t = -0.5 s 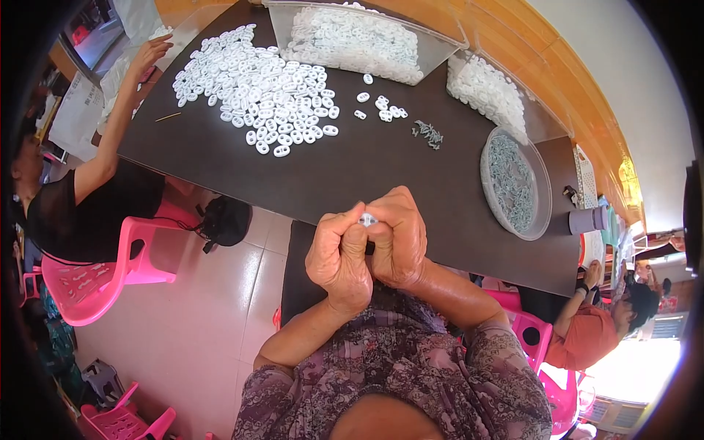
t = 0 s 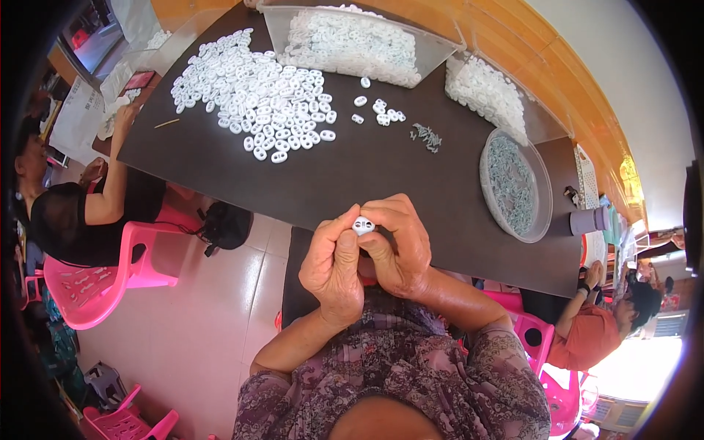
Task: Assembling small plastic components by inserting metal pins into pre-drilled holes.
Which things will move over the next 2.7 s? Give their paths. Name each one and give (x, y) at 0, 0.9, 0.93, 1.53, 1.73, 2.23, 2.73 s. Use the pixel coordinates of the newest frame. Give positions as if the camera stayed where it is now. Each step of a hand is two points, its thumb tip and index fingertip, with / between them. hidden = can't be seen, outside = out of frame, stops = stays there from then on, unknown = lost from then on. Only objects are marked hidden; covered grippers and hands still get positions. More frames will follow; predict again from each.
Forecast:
white oval plastic component: (357, 118) (375, 155) (376, 157) (386, 179) (383, 182) (381, 194) (380, 199)
left hand: (352, 234)/(350, 208) (359, 126)/(359, 128) (359, 126)/(358, 126) (384, 174)/(380, 153) (384, 187)/(383, 175) (371, 191)/(373, 188) (374, 199)/(373, 195)
right hand: (361, 231)/(369, 212) (524, 80)/(525, 75) (524, 81)/(525, 75) (391, 177)/(390, 177) (390, 183)/(387, 182) (419, 140)/(415, 133) (412, 140)/(410, 133)

